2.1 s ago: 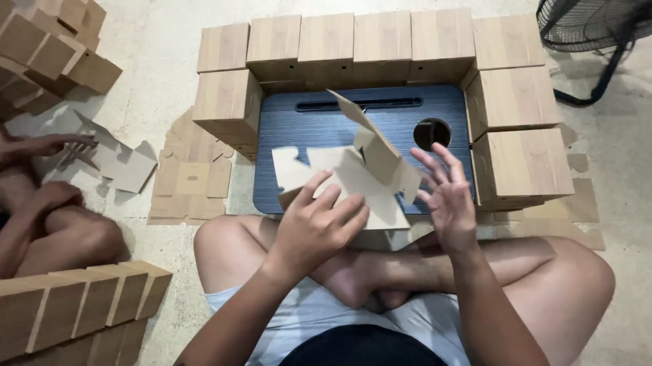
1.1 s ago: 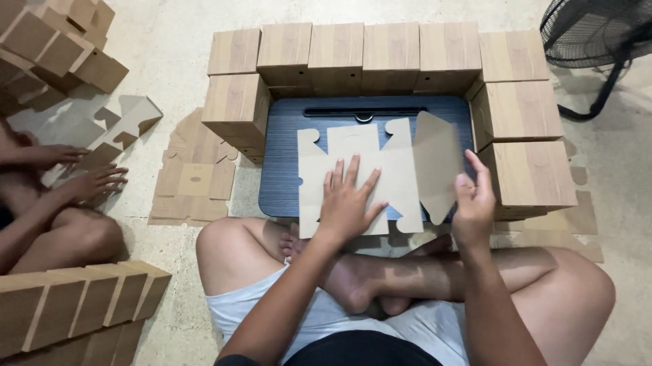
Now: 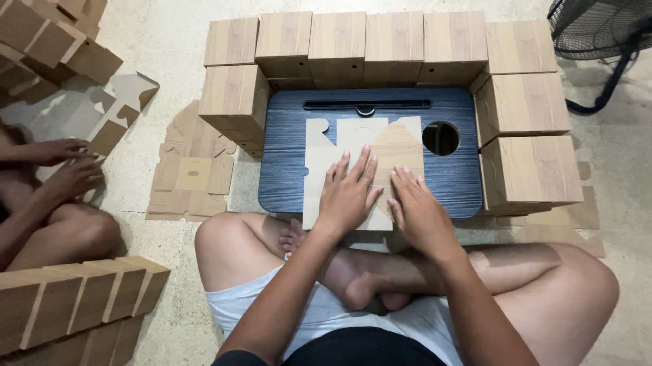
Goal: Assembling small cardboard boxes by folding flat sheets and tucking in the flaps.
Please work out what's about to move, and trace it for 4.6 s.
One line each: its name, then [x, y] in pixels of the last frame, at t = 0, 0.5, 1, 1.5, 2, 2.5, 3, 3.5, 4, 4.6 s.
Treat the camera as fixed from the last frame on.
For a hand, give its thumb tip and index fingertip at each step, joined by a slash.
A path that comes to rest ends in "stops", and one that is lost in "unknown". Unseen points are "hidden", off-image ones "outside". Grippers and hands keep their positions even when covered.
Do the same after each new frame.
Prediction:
die-cut cardboard box blank: [369, 173] [368, 172] [369, 172] [369, 172] [376, 174] [375, 172] [383, 171] stops
left hand: [383, 189]/[375, 160] [383, 188]/[375, 160] [383, 189]/[375, 159] [345, 173]/[334, 151] [334, 197]/[298, 169] [313, 184]/[277, 162] [362, 200]/[338, 170] [366, 200]/[336, 169] [372, 184]/[336, 150] [374, 203]/[338, 168]
right hand: [390, 199]/[390, 174] [386, 182]/[402, 153] [390, 202]/[403, 174] [379, 210]/[396, 168] [445, 184]/[497, 142] [403, 200]/[404, 177] [405, 197]/[401, 179] [401, 198]/[403, 178] stops

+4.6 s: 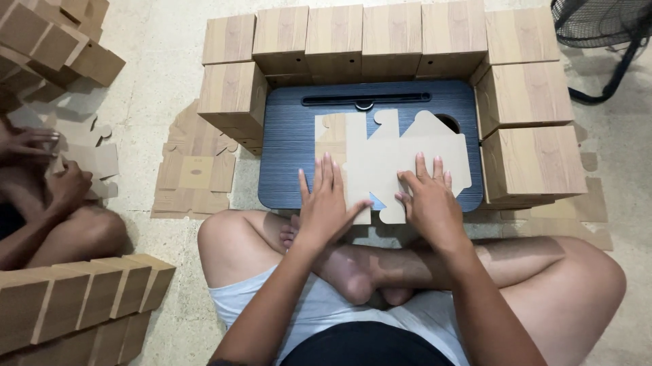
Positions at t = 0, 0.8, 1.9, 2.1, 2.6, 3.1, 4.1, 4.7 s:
die-cut cardboard box blank: [385, 166] [384, 167] [369, 174] [366, 173] [372, 171] [362, 170] stops
left hand: [373, 198]/[336, 164] [359, 191]/[326, 161] [314, 194]/[294, 166] [327, 194]/[318, 173] [334, 197]/[325, 173] [321, 176]/[322, 159] [352, 194]/[323, 161] [357, 199]/[330, 165]
right hand: [399, 194]/[399, 176] [399, 195]/[399, 175] [455, 178]/[453, 157] [429, 185]/[467, 146] [417, 193]/[440, 147] [376, 219]/[378, 174] [368, 183]/[387, 149] [381, 199]/[396, 170]

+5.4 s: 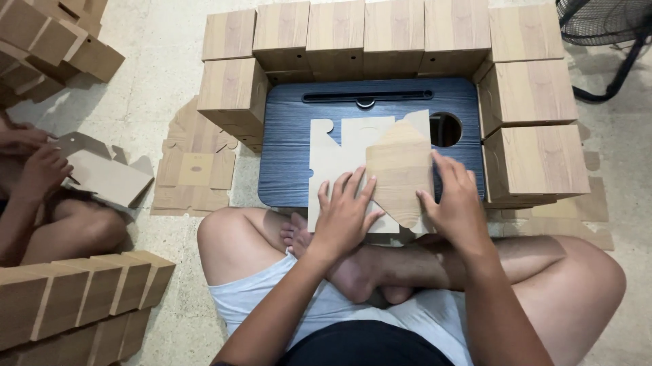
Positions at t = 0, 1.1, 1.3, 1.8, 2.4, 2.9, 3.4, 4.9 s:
left hand: [384, 212]/[375, 178] [336, 171]/[318, 148] [366, 187]/[354, 160] [390, 224]/[358, 178] [390, 179]/[359, 148] [354, 188]/[337, 161] [315, 189]/[301, 161] [375, 193]/[351, 158]
right hand: [424, 193]/[433, 151] [388, 193]/[386, 164] [386, 192]/[385, 164] [387, 193]/[385, 164] [387, 193]/[385, 165] [371, 215]/[388, 165] [372, 208]/[386, 168] [372, 205]/[383, 168]

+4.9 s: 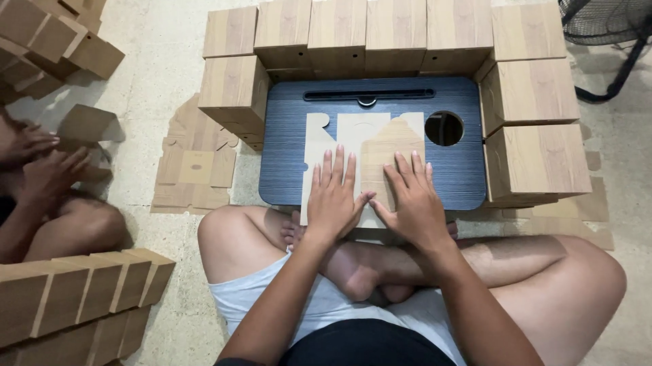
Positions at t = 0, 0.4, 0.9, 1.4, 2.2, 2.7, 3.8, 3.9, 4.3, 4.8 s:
die-cut cardboard box blank: [367, 169] [352, 166] [356, 164] [368, 166] stops
left hand: [376, 191]/[352, 156] [367, 188]/[337, 152] [354, 177]/[348, 152] [343, 182]/[335, 156] [395, 202]/[398, 176] [404, 211]/[404, 175] [403, 190]/[400, 177] stops
right hand: [373, 203]/[384, 166] [375, 208]/[390, 164] [403, 196]/[404, 154] [422, 191]/[438, 157] [417, 191]/[434, 168] [444, 207]/[431, 172] [421, 192]/[436, 161] [419, 191]/[437, 158] [424, 191]/[436, 161] [425, 192]/[441, 158]

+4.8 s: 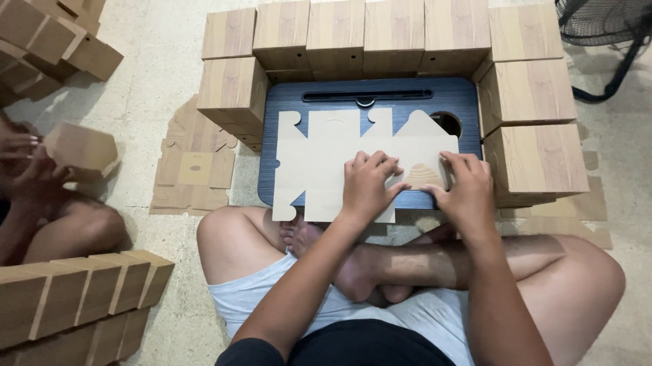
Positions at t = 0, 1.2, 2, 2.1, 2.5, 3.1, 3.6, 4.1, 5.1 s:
die-cut cardboard box blank: [367, 164] [367, 163] [371, 162] [371, 161] [370, 160] [371, 160] [374, 159] [368, 152] [372, 151]
left hand: [404, 184]/[400, 171] [398, 188]/[397, 171] [366, 194]/[364, 172] [366, 194]/[364, 172] [366, 190]/[363, 170] [368, 183]/[362, 168] [319, 175]/[325, 163] [314, 174]/[317, 167] [335, 182]/[317, 146]
right hand: [425, 188]/[441, 154] [429, 186]/[438, 152] [416, 220]/[407, 184] [411, 221]/[407, 183] [386, 188]/[407, 180] [391, 188]/[410, 172] [392, 187]/[403, 181] [392, 208]/[364, 184] [354, 187]/[372, 153]

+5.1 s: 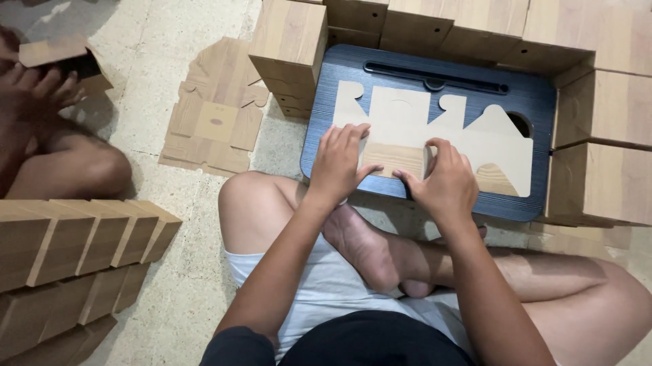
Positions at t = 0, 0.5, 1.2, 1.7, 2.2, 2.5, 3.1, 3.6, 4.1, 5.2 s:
left hand: [379, 169]/[368, 126] [371, 170]/[370, 128] [375, 174]/[370, 128] [380, 174]/[369, 129] [367, 173]/[367, 130] [334, 165]/[340, 146] [326, 165]/[337, 150] [316, 158]/[319, 121] [336, 162]/[318, 120] [334, 163]/[330, 129]
right hand: [400, 179]/[430, 146] [409, 180]/[427, 149] [402, 183]/[432, 139] [394, 182]/[429, 137] [406, 181]/[426, 137] [386, 201]/[396, 196] [352, 196]/[369, 170] [345, 167]/[374, 160] [344, 167]/[371, 158] [344, 165]/[372, 154]

